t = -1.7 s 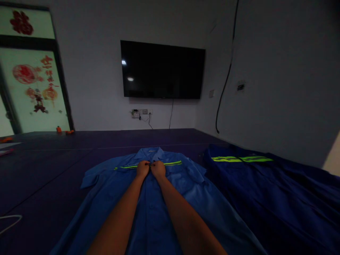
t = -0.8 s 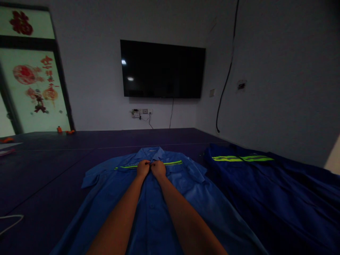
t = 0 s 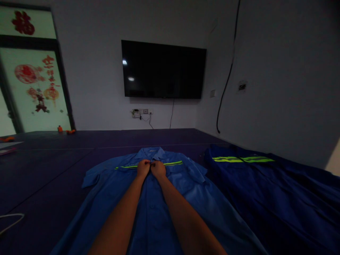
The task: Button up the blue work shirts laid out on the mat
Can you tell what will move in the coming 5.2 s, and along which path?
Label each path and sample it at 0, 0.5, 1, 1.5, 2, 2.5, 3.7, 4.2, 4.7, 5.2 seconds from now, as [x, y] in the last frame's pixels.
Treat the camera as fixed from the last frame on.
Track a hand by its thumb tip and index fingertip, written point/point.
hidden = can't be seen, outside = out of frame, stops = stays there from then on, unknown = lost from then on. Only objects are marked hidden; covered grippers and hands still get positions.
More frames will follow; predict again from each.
light blue short-sleeved work shirt: [150, 200] [150, 200] [151, 203] [150, 208] stops
left hand: [148, 164]/[151, 162] [149, 166]/[151, 168] [152, 172]/[150, 179] [148, 177]/[148, 182] stops
right hand: [153, 166]/[150, 165] [154, 167]/[150, 167] [155, 171]/[149, 168] [153, 180]/[148, 179] [153, 179]/[151, 179] [152, 178]/[152, 179] stops

